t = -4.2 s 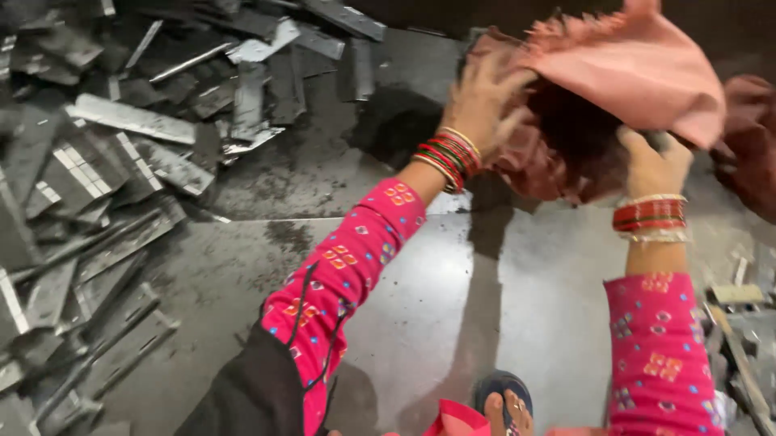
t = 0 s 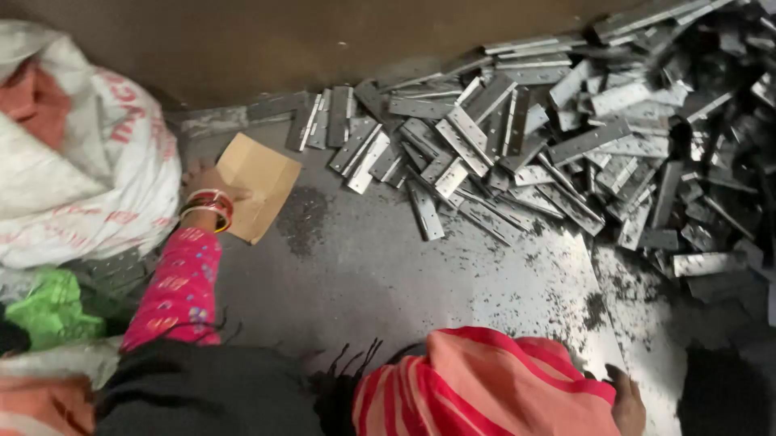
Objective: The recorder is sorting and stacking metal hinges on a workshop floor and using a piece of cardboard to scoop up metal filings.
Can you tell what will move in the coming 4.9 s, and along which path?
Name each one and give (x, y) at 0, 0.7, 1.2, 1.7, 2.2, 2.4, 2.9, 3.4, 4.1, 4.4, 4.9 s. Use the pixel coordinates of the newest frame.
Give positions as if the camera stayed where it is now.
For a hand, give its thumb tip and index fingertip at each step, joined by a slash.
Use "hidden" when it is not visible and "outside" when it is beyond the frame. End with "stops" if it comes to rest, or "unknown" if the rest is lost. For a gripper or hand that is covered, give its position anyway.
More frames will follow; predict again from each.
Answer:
brown cardboard piece: (255, 185) (460, 200) outside (768, 339) outside outside outside outside outside stops
heap of dark metal filings: (727, 394) (727, 394) (727, 394) (727, 394) (727, 394) (727, 394) outside outside outside outside outside
left hand: (248, 199)/(202, 158) (444, 202)/(446, 174) outside (764, 324)/(774, 310) outside outside outside outside outside stops
right hand: (590, 397)/(606, 387) (666, 378)/(686, 378) outside outside outside outside outside outside outside outside outside

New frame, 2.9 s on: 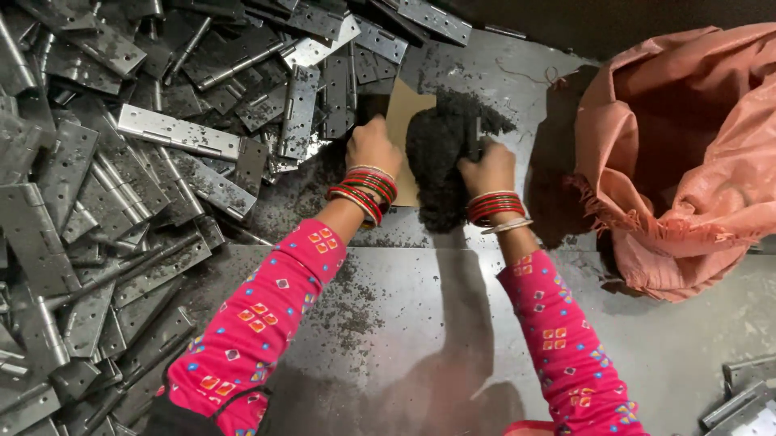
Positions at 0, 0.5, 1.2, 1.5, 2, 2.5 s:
brown cardboard piece: (410, 143) (387, 149) (378, 148) (374, 145) (377, 148) (377, 161)
steel hinge: (474, 137) (493, 77) (427, 228) (455, 176) (453, 146) (433, 163)
heap of dark metal filings: (443, 151) (414, 164) (414, 167) (405, 156) (405, 159) (384, 162)
left hand: (388, 141)/(383, 134) (371, 154)/(366, 142) (364, 152)/(357, 141) (362, 151)/(355, 139) (363, 156)/(355, 140) (357, 173)/(357, 159)
right hand: (464, 159)/(474, 148) (496, 88)/(502, 71) (452, 233)/(434, 222) (466, 190)/(459, 178) (449, 158)/(456, 149) (431, 157)/(446, 146)

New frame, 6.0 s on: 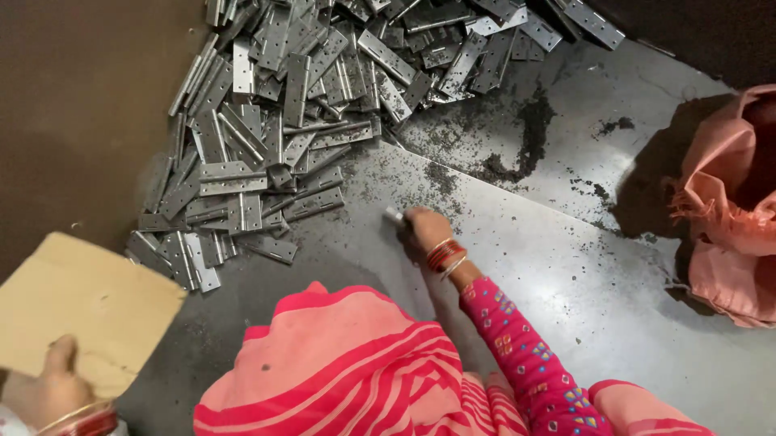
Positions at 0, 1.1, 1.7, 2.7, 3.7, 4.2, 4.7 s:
brown cardboard piece: (82, 317) (320, 132) (348, 146) (367, 197) (377, 160) stops
steel hinge: (398, 219) (428, 165) (432, 159) (504, 175) (494, 208) hidden hidden
green plastic basin: hidden hidden hidden outside outside (600, 27) (604, 14)
left hand: (74, 346)/(77, 340) (321, 163)/(321, 157) (338, 182)/(336, 176) (358, 217)/(358, 211) (408, 160)/(402, 101) (478, 119)/(492, 91) (485, 125)/(505, 92)
right hand: (411, 225)/(414, 222) (434, 167)/(440, 159) (440, 168)/(440, 162) (522, 171)/(523, 170) (515, 209)/(509, 188) unknown

